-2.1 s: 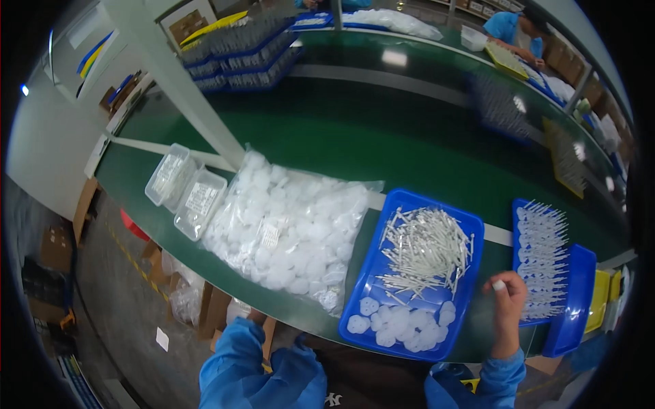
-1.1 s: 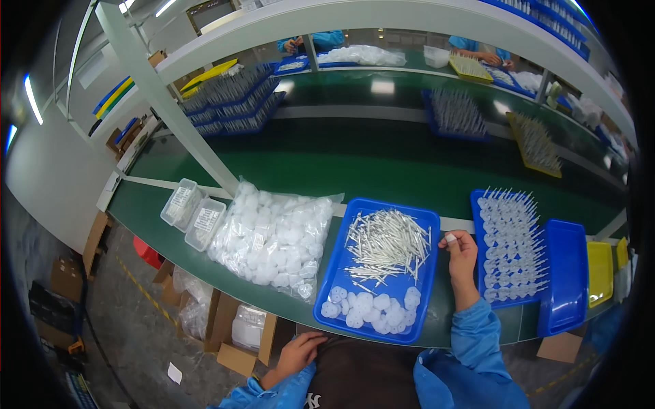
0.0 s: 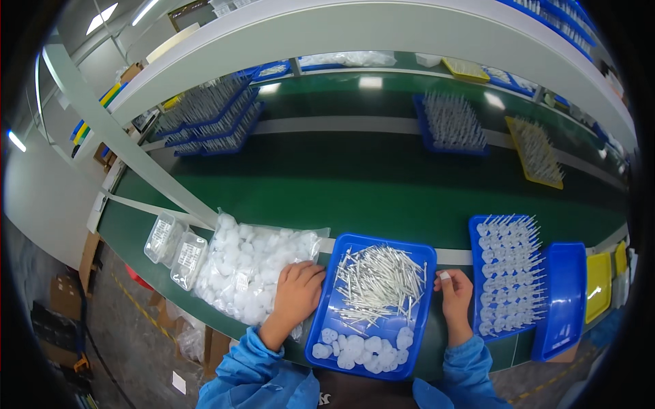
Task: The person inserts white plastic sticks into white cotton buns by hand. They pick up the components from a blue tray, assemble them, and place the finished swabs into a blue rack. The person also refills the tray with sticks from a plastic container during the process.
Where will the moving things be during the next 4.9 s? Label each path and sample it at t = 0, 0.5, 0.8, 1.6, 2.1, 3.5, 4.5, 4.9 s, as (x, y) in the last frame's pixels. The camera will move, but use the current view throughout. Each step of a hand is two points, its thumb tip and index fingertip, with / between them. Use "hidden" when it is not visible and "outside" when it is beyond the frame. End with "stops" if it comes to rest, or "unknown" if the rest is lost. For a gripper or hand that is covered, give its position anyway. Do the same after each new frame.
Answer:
white round plastic disc: hidden hidden hidden hidden hidden hidden (407, 318) (374, 253)
thin white stick: hidden hidden hidden hidden hidden (412, 297) (420, 289) (394, 277)
left hand: (318, 285)/(324, 273) (319, 286)/(325, 271) (319, 286)/(331, 267) (323, 287)/(335, 270) (319, 297)/(334, 286) (349, 326)/(360, 322) (392, 316)/(406, 307) (373, 263)/(380, 246)
right hand: (442, 274)/(437, 276) (445, 274)/(438, 275) (440, 276)/(434, 277) (440, 278)/(435, 278) (437, 300)/(440, 294) (414, 306)/(415, 296) (425, 295)/(422, 287) (394, 284)/(394, 273)

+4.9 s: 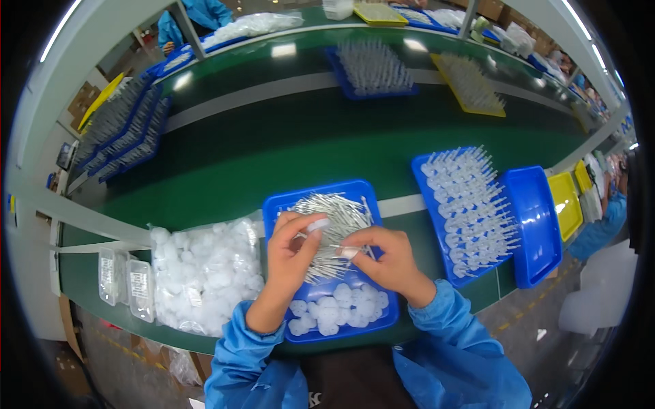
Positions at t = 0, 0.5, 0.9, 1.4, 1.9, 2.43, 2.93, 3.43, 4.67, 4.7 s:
white round plastic disc: (317, 225) (313, 215) (317, 218) (312, 214) (324, 220) (325, 226) (321, 220) (339, 233) (321, 267) (321, 267)
thin white stick: (346, 246) (335, 227) (338, 229) (337, 223) (337, 223) (334, 223) hidden hidden (335, 292) (335, 292)
left hand: (320, 236)/(321, 215) (312, 224)/(309, 199) (317, 227)/(316, 199) (314, 223)/(313, 200) (322, 229)/(326, 205) (324, 235)/(325, 210) (325, 237)/(321, 204) (332, 247)/(344, 213) (321, 276)/(324, 254) (321, 275)/(323, 254)
right hand: (349, 253)/(345, 241) (333, 233)/(331, 221) (337, 238)/(336, 225) (341, 234)/(339, 223) (341, 232)/(337, 225) (341, 229)/(342, 223) (341, 235)/(338, 211) (347, 235)/(348, 221) (348, 279)/(341, 266) (348, 279)/(341, 266)

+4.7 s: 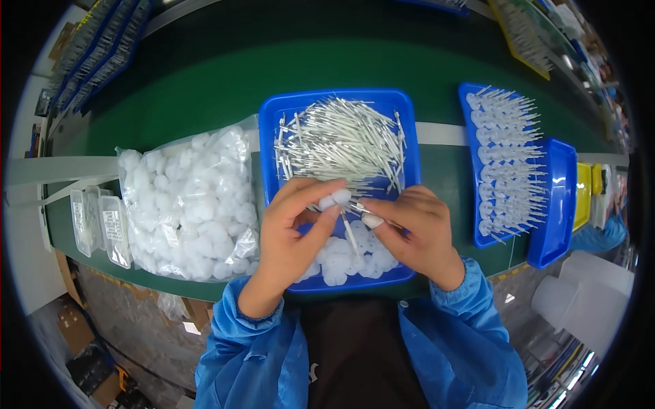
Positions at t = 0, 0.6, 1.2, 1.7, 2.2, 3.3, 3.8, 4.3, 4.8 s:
white round plastic disc: (335, 200) (341, 203) (340, 214) (359, 221) (365, 242) (341, 217) (337, 214) (339, 215) (340, 221)
thin white stick: (368, 213) (358, 207) (350, 213) hidden hidden (360, 243) (355, 243) (354, 238) (361, 243)
thin white stick: hidden hidden hidden hidden hidden (373, 231) (360, 221) (355, 217) (354, 220)
left hand: (333, 211)/(339, 183) (333, 216)/(347, 187) (334, 227)/(344, 198) (358, 242)/(361, 202) (356, 256)/(370, 226) (333, 234)/(341, 196) (328, 228)/(339, 201) (327, 229)/(340, 202) (330, 237)/(338, 207)
right hand: (369, 221)/(363, 204) (352, 223)/(354, 211) (353, 220)/(354, 212) (368, 232)/(367, 201) (372, 242)/(368, 224) (374, 237)/(367, 222) (365, 234)/(361, 218) (355, 225)/(356, 221) (354, 224)/(356, 217)

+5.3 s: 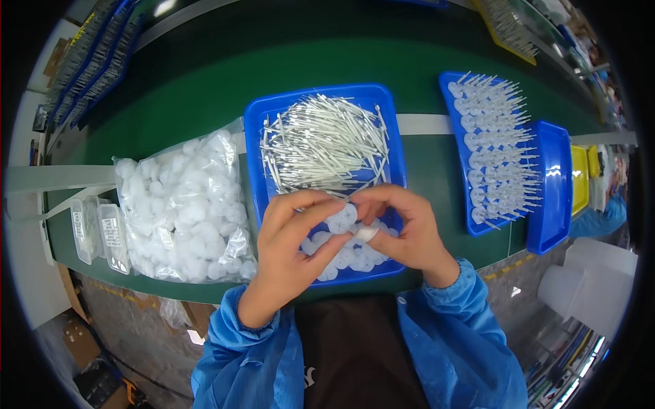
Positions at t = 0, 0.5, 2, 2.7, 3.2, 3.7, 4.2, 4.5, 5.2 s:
white round plastic disc: (341, 218) (343, 226) (280, 225) (291, 218) (287, 221) stops
left hand: (341, 236)/(338, 203) (339, 243)/(341, 211) (263, 246)/(262, 217) (283, 230)/(280, 226) (280, 225)/(274, 223) (275, 227)/(279, 210) (265, 224)/(264, 213) (238, 239)/(230, 215) (452, 185)/(449, 191)
right hand: (358, 231)/(355, 200) (353, 229)/(352, 211) (340, 216)/(323, 211) (304, 226)/(307, 218) (293, 237)/(297, 223) (330, 210)/(326, 200) (281, 221)/(282, 220) (348, 270)/(354, 260) (346, 345)/(347, 332)

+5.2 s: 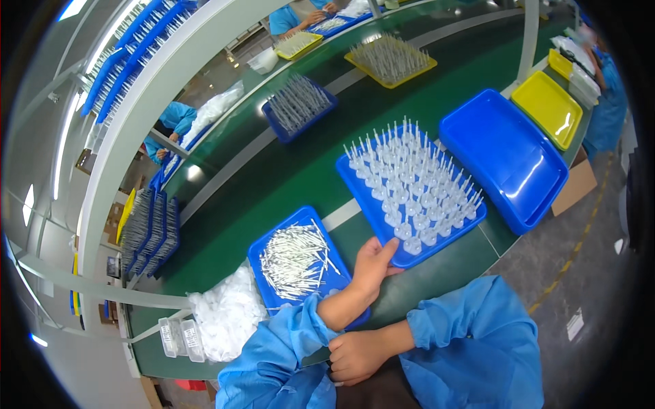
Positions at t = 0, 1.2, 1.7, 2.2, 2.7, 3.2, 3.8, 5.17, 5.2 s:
white round plastic disc: (286, 309) (286, 309) (286, 309) (286, 309) (286, 309) (286, 309) (286, 309) (387, 160) (387, 159)
blue tray filled with assembled parts: (411, 192) (292, 97) (293, 98) stops
shallow blue plastic tray: (504, 157) (504, 157) (504, 157) (504, 157) (505, 155) (485, 161) (385, 234) (335, 236) (335, 236)
left hand: (394, 238)/(397, 243) (269, 121)/(272, 121) (268, 124)/(271, 131) (273, 134)/(273, 136) (505, 215)/(504, 208) (485, 208)/(488, 198) (322, 336)/(320, 317) (309, 321)/(307, 303) (309, 322)/(307, 304)
right hand: (341, 385)/(340, 375) (317, 259)/(325, 256) (315, 257)/(324, 255) (315, 254)/(325, 252) (338, 249)/(338, 240) (352, 259)/(348, 244) (401, 271)/(392, 245) (401, 160)/(405, 153) (401, 160)/(406, 152)

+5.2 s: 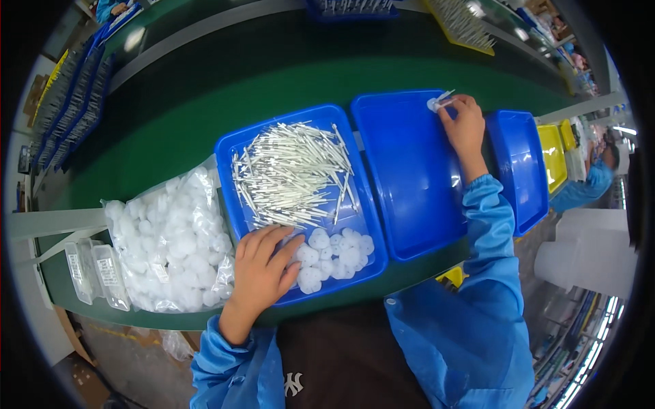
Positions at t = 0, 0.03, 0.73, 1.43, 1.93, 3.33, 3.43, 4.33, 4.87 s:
white round plastic disc: (434, 105) (434, 105) (438, 122) stops
thin white stick: (446, 102) (446, 102) (450, 120) stops
thin white stick: (445, 95) (445, 94) (446, 111) stops
thin white stick: (448, 96) (448, 95) (451, 114) stops
white round plastic disc: hidden hidden hidden (293, 232) (284, 236) (300, 236) (299, 237) (304, 241) (309, 248)
thin white stick: hidden hidden hidden hidden hidden (319, 239) (320, 239) (315, 240) (338, 250)
left hand: (293, 264)/(299, 240) (293, 266)/(298, 241) (293, 258)/(302, 233) (286, 236)/(289, 219) (282, 243)/(282, 222) (301, 248)/(300, 222) (301, 244)/(301, 218) (296, 254)/(300, 225) (319, 265)/(308, 229)
right hand: (441, 113)/(447, 109) (440, 113)/(447, 108) (347, 221)/(338, 217) (357, 240)/(345, 223) (338, 225)/(330, 223) (322, 248)/(322, 237) (322, 249)/(324, 237) (318, 245)/(320, 238) (326, 253)/(323, 234)

